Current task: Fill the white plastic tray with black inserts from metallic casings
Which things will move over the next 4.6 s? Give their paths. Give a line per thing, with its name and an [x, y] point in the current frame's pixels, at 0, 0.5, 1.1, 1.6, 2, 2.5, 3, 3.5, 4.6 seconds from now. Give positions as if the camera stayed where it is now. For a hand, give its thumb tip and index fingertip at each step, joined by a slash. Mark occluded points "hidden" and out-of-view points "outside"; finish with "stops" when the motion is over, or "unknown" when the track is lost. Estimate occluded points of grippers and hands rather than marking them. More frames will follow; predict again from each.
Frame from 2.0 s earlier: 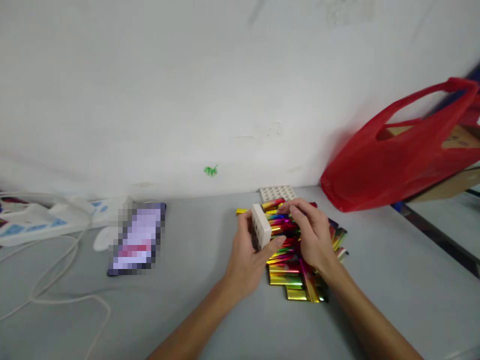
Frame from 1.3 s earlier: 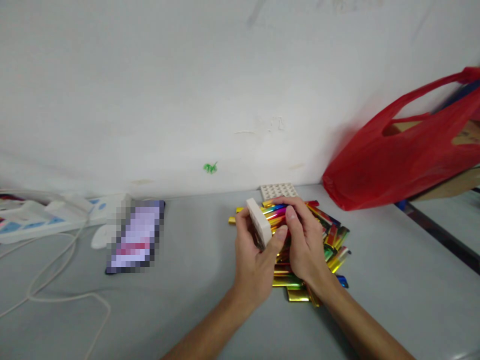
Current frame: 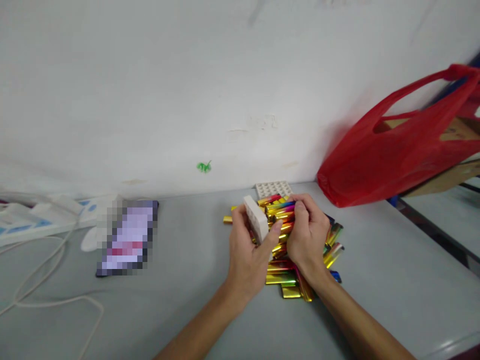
white plastic tray: [256, 219] [250, 223] [248, 218] [248, 218] [244, 220] [240, 222] [231, 231] [220, 227] [195, 262]
pile of colorful metallic casings: [287, 245] [288, 244] [289, 245] [291, 251] [290, 253] [291, 258] [292, 258] [292, 257] [292, 254]
magenta and gold metallic casing: hidden [290, 198] [287, 202] [281, 207] [233, 189] stops
left hand: [279, 221]/[261, 209] [261, 214]/[256, 209] [268, 219]/[252, 208] [265, 219]/[252, 211] [261, 217]/[251, 214] [257, 215]/[248, 210] [239, 217]/[243, 214] [225, 211]/[233, 210] [210, 219]/[210, 213]
right hand: [299, 201]/[285, 206] [309, 198]/[304, 215] [306, 197]/[305, 215] [299, 199]/[297, 216] [289, 201]/[285, 213] [272, 208]/[272, 223] [277, 210]/[276, 219] [271, 216]/[268, 220] [220, 256]/[219, 227]

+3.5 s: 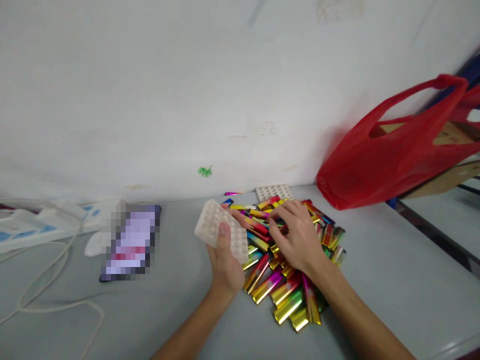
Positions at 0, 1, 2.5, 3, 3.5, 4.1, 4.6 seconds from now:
white plastic tray: [222, 232] [195, 267] stops
magenta and gold metallic casing: [234, 193] [234, 193] [233, 194] [232, 193] [235, 188] [279, 224] hidden
left hand: [226, 216]/[234, 214] [211, 223]/[212, 217] [227, 202]/[220, 197] [231, 200]/[224, 195] [232, 193]/[227, 202] [279, 229]/[277, 232] [258, 227]/[249, 212]
right hand: [271, 220]/[268, 224] [222, 260]/[220, 231] [239, 195]/[241, 187] [238, 196]/[241, 189] [242, 184]/[249, 186] [287, 199]/[285, 208] [277, 209]/[264, 202]

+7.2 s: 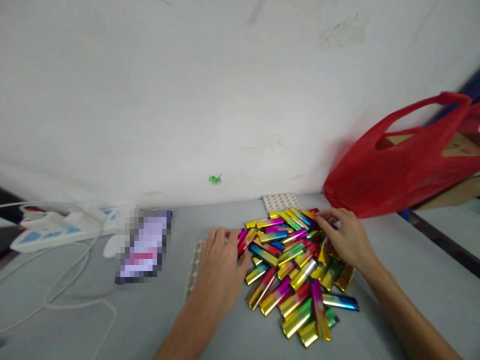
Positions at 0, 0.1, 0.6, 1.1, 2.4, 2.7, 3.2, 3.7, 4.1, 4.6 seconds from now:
pile of colorful metallic casings: [299, 270] [297, 270] [298, 269] [297, 269] [297, 269] [299, 269] [297, 269] [301, 266] [305, 264] [311, 265]
left hand: [242, 248]/[243, 237] [241, 249]/[242, 237] [239, 241]/[244, 231] [232, 234]/[240, 216] [309, 242]/[304, 223] [300, 250]/[296, 222] [269, 269]/[261, 232] [272, 237]/[262, 216] [274, 236]/[268, 220] [276, 236]/[272, 222]
right hand: [318, 216]/[316, 219] [318, 216]/[316, 219] [320, 216]/[317, 219] [320, 215]/[317, 220] [309, 220]/[304, 223] [307, 221]/[303, 224] [299, 239]/[293, 233] [276, 296]/[280, 248] [268, 305]/[267, 262] [278, 304]/[275, 263]

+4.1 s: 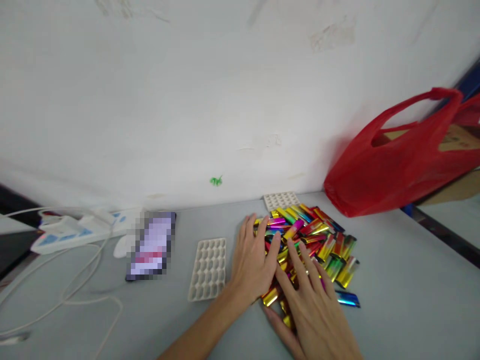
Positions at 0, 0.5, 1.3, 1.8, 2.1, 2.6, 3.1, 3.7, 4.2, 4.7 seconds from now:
white plastic tray: [209, 268] [209, 268] [209, 268] [209, 268] [209, 268] [209, 268] [216, 269] [219, 278] [227, 279] [229, 280]
pile of colorful metallic casings: [305, 261] [311, 261] [316, 261] [313, 261] [314, 261] [316, 261] [313, 256] stops
left hand: [276, 235]/[269, 219] [277, 235]/[273, 221] [278, 229]/[277, 220] [258, 222]/[267, 221] [241, 218]/[240, 207] [222, 236]/[225, 223] [217, 242]/[229, 234] [223, 247]/[225, 250] [226, 250]/[229, 254] [223, 254]/[231, 255]
right hand: [270, 301]/[269, 259] [281, 300]/[276, 260] [287, 295]/[283, 258] [260, 308]/[259, 283] [238, 298]/[242, 257] [248, 272]/[241, 245] [243, 280]/[240, 252] [240, 286]/[230, 271] [246, 285]/[234, 272] [247, 285]/[234, 278]

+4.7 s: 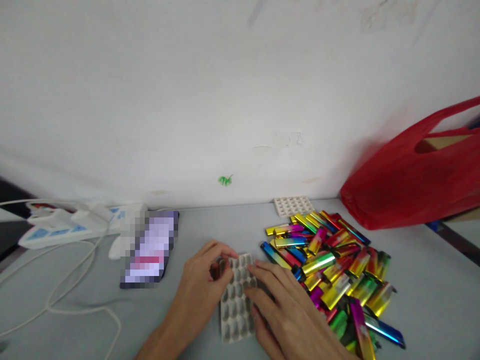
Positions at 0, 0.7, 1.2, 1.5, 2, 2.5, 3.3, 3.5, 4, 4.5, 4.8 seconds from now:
white plastic tray: [238, 297] [243, 290] [247, 290] stops
blue and gold metallic casing: [276, 257] [276, 257] [274, 257] [273, 259] [272, 261] [279, 266] [298, 267] [298, 269] [292, 273] [299, 269] [294, 270]
left hand: [230, 263]/[238, 264] [228, 259]/[236, 259] [231, 260]/[240, 258] [242, 262]/[245, 261] [239, 269]/[246, 260] [241, 268]/[248, 260] stops
right hand: [258, 303]/[242, 293] [274, 280]/[261, 269] [282, 266]/[273, 254] [280, 264]/[275, 257] [282, 264]/[277, 262] [275, 276]/[275, 276] [294, 244]/[293, 286] [292, 246]/[292, 284] [298, 244]/[279, 281] [294, 247]/[294, 288] [292, 248]/[283, 280]

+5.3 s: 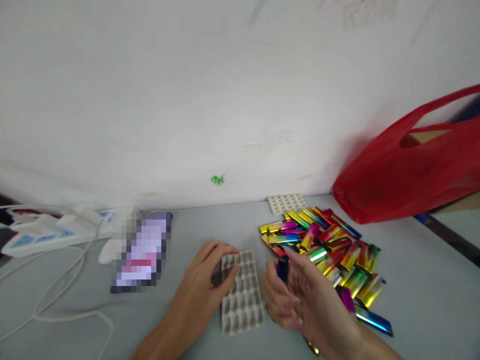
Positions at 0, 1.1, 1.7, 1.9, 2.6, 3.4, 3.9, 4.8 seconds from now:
blue and gold metallic casing: [283, 271] [289, 267] [288, 269] [289, 271] [293, 263] [291, 256] [289, 265] [295, 265]
right hand: [281, 247]/[285, 293] [287, 248]/[298, 288] [285, 251]/[301, 290] [292, 252]/[301, 294] [294, 241]/[285, 264] [298, 237]/[283, 252] [295, 242]/[280, 265] [301, 243]/[288, 273]

